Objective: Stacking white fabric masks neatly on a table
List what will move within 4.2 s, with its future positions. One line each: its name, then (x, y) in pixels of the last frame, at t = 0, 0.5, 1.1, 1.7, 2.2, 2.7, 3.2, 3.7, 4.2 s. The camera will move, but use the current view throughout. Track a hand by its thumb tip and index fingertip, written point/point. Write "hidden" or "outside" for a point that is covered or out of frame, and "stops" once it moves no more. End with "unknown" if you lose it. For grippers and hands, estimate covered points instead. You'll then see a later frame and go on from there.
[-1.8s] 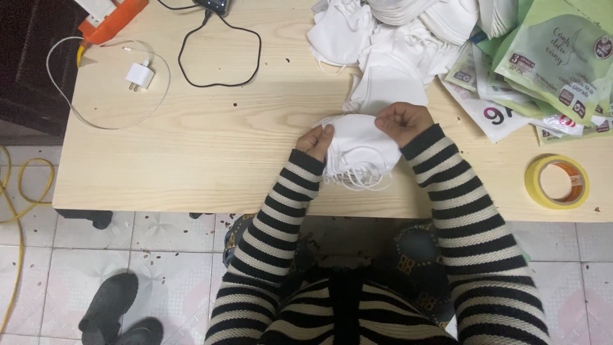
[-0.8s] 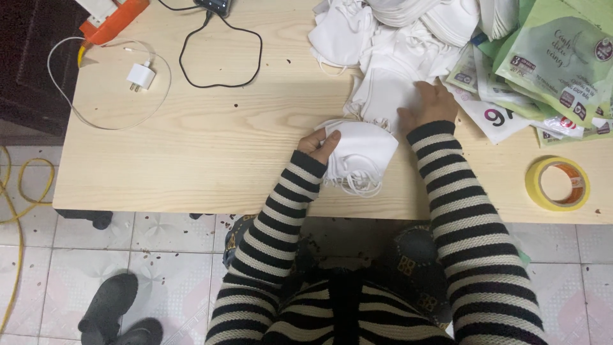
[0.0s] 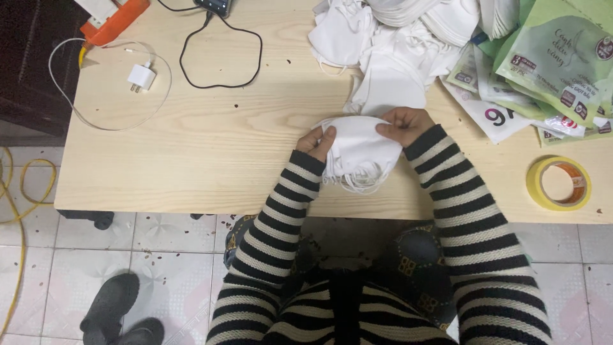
stack of white fabric masks: (356, 158) (359, 148) (373, 146) (375, 129) (384, 120) (394, 121) (365, 108) stops
second stack of white fabric masks: hidden hidden hidden hidden hidden (333, 109) (323, 137) (319, 132) (348, 152)
white fabric mask: hidden (389, 91) (395, 90) (374, 121) hidden hidden hidden hidden hidden
white fabric mask: hidden hidden hidden hidden hidden hidden (375, 105) (391, 115) (354, 150)
left hand: (331, 127)/(333, 124) (336, 129)/(335, 118) (342, 129)/(354, 127) (350, 94)/(353, 89) (375, 94)/(378, 88) (305, 91)/(305, 86) (296, 125)/(296, 117) (303, 120)/(302, 110) (324, 125)/(332, 122)
right hand: (378, 126)/(383, 123) (400, 104)/(410, 88) (423, 87)/(426, 82) (394, 114)/(399, 109) (398, 111)/(403, 106) (398, 103)/(415, 87) (379, 114)/(401, 77) (415, 91)/(422, 87) (367, 130)/(370, 127)

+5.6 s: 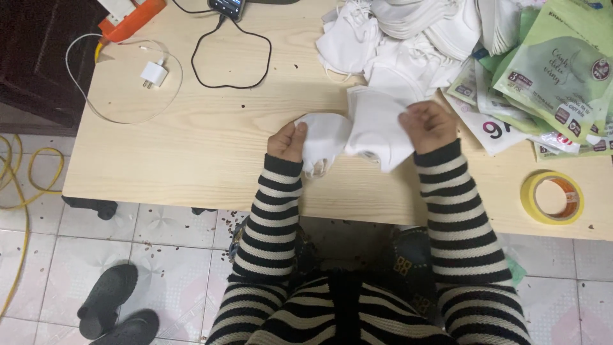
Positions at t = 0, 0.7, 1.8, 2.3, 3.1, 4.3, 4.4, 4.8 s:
second stack of white fabric masks: (324, 140) (345, 153) (335, 146) (348, 155) (346, 154) (337, 152) (340, 151) (346, 153)
white fabric mask: (381, 127) (349, 153) hidden hidden hidden hidden hidden hidden
white fabric mask: hidden hidden (396, 111) (355, 154) hidden hidden hidden hidden
white fabric mask: hidden hidden hidden hidden hidden (363, 145) (357, 146) (350, 152)
left hand: (301, 123)/(308, 120) (326, 129)/(331, 141) (311, 128)/(316, 124) (324, 133)/(328, 130) (323, 135)/(327, 131) (309, 135)/(312, 131) (311, 137)/(314, 133) (322, 137)/(325, 133)
right hand: (398, 115)/(405, 110) (365, 132)/(369, 129) (423, 91)/(429, 91) (367, 133)/(371, 129) (376, 118)/(379, 118) (373, 130)/(379, 126) (369, 132)/(374, 128) (359, 135)/(364, 133)

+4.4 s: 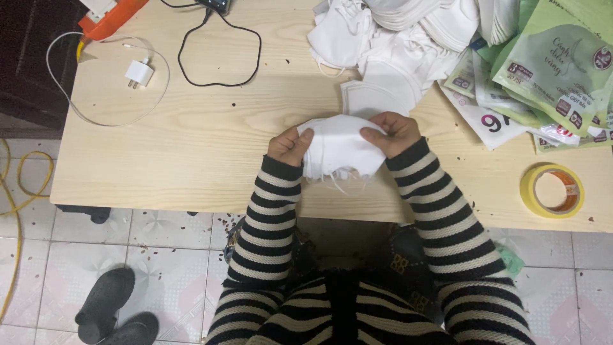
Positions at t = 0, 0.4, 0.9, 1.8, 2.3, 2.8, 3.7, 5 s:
second stack of white fabric masks: (333, 149) (339, 151) (336, 150) (332, 148) (334, 152) (341, 152) (337, 149) (329, 136)
white fabric mask: hidden hidden hidden (378, 110) (355, 147) (346, 150) hidden hidden
left hand: (303, 136)/(307, 132) (314, 135)/(317, 132) (304, 138)/(308, 134) (302, 136)/(305, 131) (312, 131)/(315, 126) (313, 131)/(318, 128) (310, 127)/(316, 120) (301, 130)/(299, 112)
right hand: (363, 130)/(368, 125) (352, 133)/(357, 130) (381, 112)/(394, 93) (401, 99)/(408, 97) (369, 124)/(380, 119) (362, 129)/(370, 124) (372, 126)/(380, 121) (380, 108)/(388, 98)

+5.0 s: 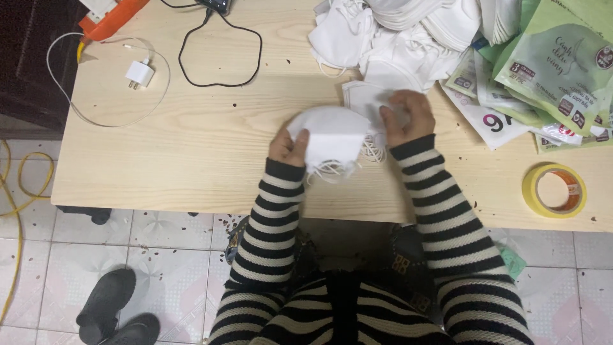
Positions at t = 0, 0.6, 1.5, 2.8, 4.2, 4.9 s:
second stack of white fabric masks: (330, 137) (326, 138) (315, 134) (339, 154) (337, 146) (345, 153)
white fabric mask: hidden hidden (389, 114) (350, 147) hidden hidden
white fabric mask: hidden hidden hidden hidden (389, 96) (350, 151)
left hand: (302, 131)/(300, 113) (298, 130)/(306, 117) (296, 131)/(304, 115) (316, 125)/(326, 139) (308, 129)/(313, 127) (321, 130)/(327, 130)
right hand: (381, 108)/(389, 99) (381, 117)/(397, 96) (418, 92)/(423, 90) (370, 124)/(371, 120) (419, 91)/(424, 93) (363, 135)/(367, 130)

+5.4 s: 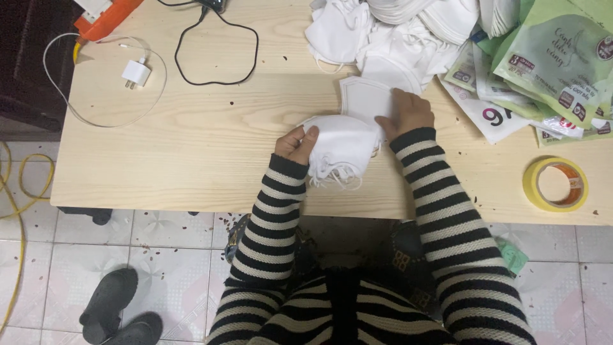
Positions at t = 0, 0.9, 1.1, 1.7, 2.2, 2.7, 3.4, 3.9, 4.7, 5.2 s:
white fabric mask: (370, 101) (370, 101) (370, 102) (356, 144) (344, 148) hidden hidden hidden hidden hidden
white fabric mask: hidden hidden hidden hidden hidden (370, 100) (391, 96) (351, 145) hidden hidden
white fabric mask: hidden hidden hidden hidden hidden hidden hidden hidden (373, 126) (348, 148)
right hand: (379, 118)/(395, 91) (387, 114)/(396, 98) (387, 113)/(393, 102) (364, 133)/(369, 121) (364, 122)/(367, 116) (383, 116)/(398, 97) (415, 87)/(423, 80) (370, 126)/(369, 117) (397, 103)/(398, 99) (363, 126)/(361, 122)

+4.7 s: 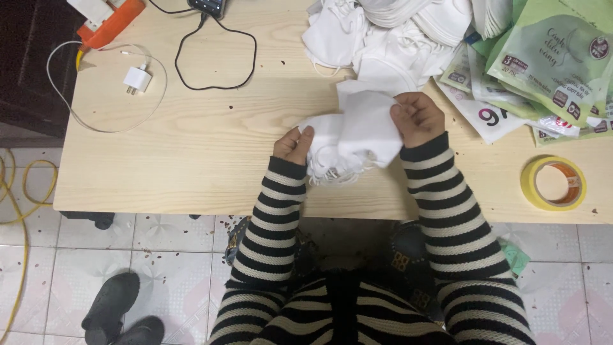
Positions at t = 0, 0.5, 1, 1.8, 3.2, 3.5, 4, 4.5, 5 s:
second stack of white fabric masks: (328, 147) (342, 150) (343, 149) (341, 148) (342, 149) (342, 149) (336, 155) (347, 152) (348, 151)
white fabric mask: (370, 127) (345, 149) hidden hidden hidden hidden hidden hidden hidden
white fabric mask: hidden hidden hidden hidden (372, 101) (390, 91) (358, 141) (350, 149) hidden
left hand: (306, 127)/(310, 124) (313, 125)/(320, 122) (315, 131)/(314, 121) (315, 131)/(320, 122) (319, 129)/(322, 127) (318, 127)/(322, 127) (317, 128)/(321, 127) (314, 126)/(321, 125) (318, 128)/(318, 132)
right hand: (393, 104)/(394, 100) (359, 128)/(358, 123) (378, 121)/(391, 97) (382, 116)/(393, 85) (394, 96)/(400, 95) (425, 83)/(433, 82) (382, 123)/(384, 115) (372, 128)/(376, 122) (371, 115)/(388, 89)

